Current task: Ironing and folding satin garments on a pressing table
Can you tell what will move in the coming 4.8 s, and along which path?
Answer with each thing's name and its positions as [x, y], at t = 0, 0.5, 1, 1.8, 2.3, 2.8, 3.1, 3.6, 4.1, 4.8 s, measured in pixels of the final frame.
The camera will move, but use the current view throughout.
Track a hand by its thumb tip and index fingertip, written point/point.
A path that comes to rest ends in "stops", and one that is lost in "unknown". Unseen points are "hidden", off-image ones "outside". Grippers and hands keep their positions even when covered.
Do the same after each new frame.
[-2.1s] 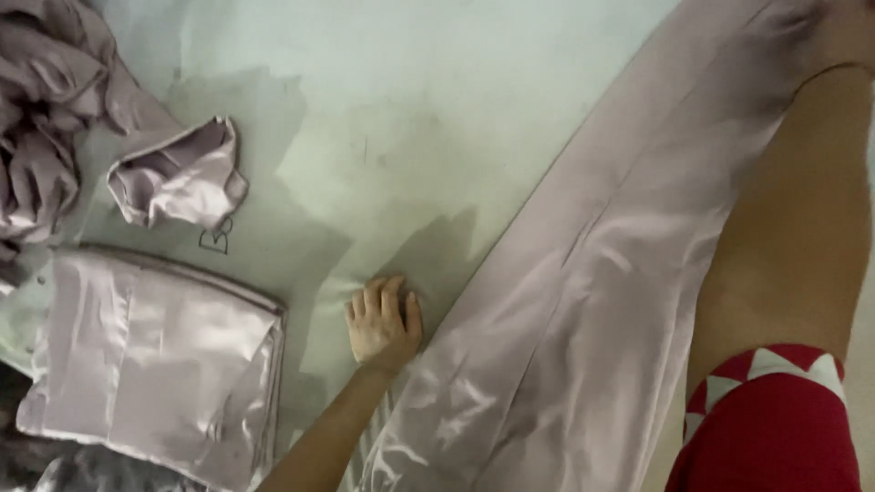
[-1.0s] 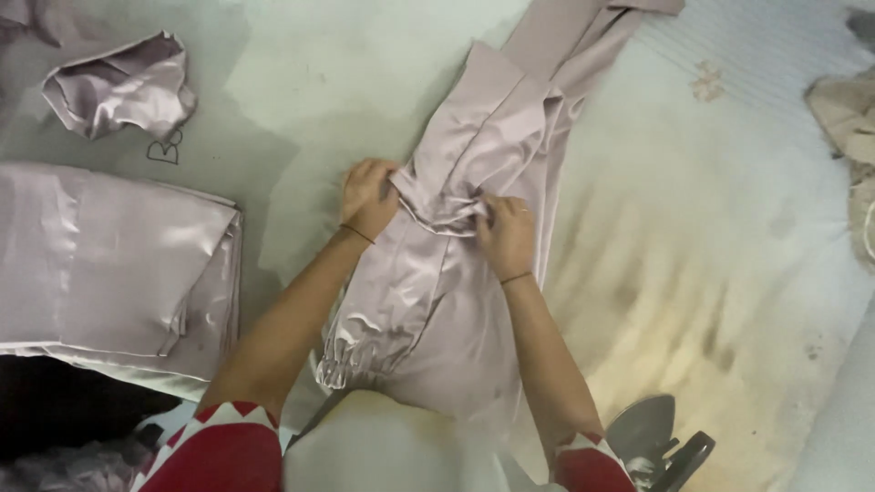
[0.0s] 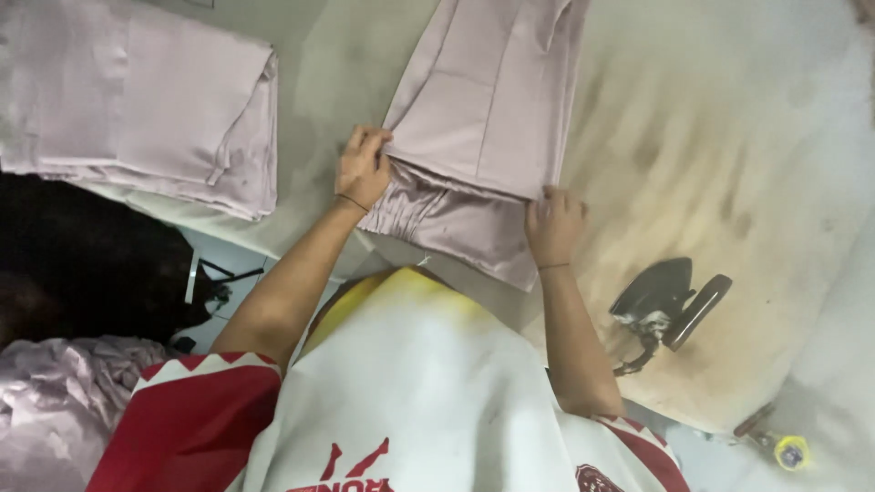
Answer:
pink satin trousers: [479, 116] [483, 125] [494, 99] [508, 49] outside [518, 15] [518, 6] [520, 19] [522, 3] [481, 119]
left hand: [387, 152]/[392, 137] [382, 191]/[386, 187] [396, 181]/[393, 163] outside outside outside outside outside outside outside
right hand: [536, 202]/[546, 188] [517, 234]/[522, 225] [529, 210]/[535, 209] outside/[594, 0] outside outside outside outside outside [700, 51]/[697, 17]

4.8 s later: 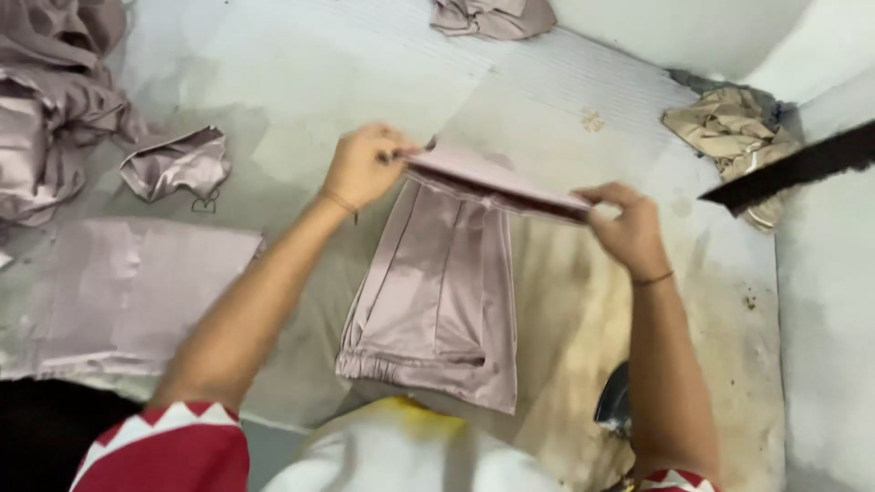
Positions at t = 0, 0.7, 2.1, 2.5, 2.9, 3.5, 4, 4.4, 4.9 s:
pink satin trousers: [444, 273] [439, 284] [430, 305] [447, 282] [445, 275] stops
black corded iron: [615, 400] [615, 400] [645, 397] [629, 385] [498, 332] [397, 343] [458, 351] [516, 353] [553, 318]
left hand: [409, 159]/[407, 158] [359, 329]/[363, 314] [357, 342]/[350, 340] [366, 339]/[361, 333] [358, 340]/[363, 338] [311, 348]/[304, 339] [328, 347]/[323, 338] [332, 356]/[329, 347] [413, 374]/[420, 362]
right hand: [589, 212]/[579, 192] [492, 352]/[493, 341] [646, 396]/[682, 399] [641, 385]/[666, 370] [505, 341]/[510, 299] [400, 343]/[405, 333] [462, 358]/[471, 342] [521, 340]/[545, 319] [553, 302]/[581, 304]

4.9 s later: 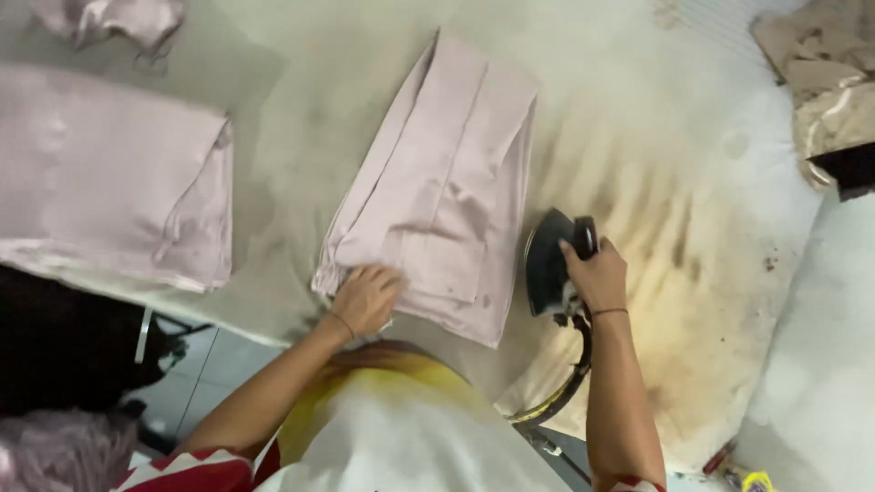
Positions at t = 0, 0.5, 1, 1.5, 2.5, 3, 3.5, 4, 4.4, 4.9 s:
pink satin trousers: [437, 191] [437, 191] [437, 191] [437, 191] [437, 191] [437, 191] [440, 181] [433, 236] [428, 233] [422, 256]
black corded iron: [556, 260] [496, 131] [510, 101] [474, 110] [537, 92] [617, 157] stops
left hand: [394, 299]/[403, 287] [394, 290]/[396, 286] [391, 292]/[402, 283] [383, 281]/[393, 274] [376, 173]/[381, 164] [420, 26]/[424, 4] [436, 39]/[445, 35] [365, 268]/[374, 268] [358, 293]/[366, 271] [388, 167]/[393, 160]
right hand: [561, 243]/[591, 249] [504, 95]/[520, 118] [501, 74]/[543, 67] [466, 63]/[496, 86] [540, 50]/[575, 56] [579, 59]/[598, 32] [536, 91]/[534, 90] [471, 301]/[464, 293] [457, 323]/[460, 306] [511, 210]/[514, 200]

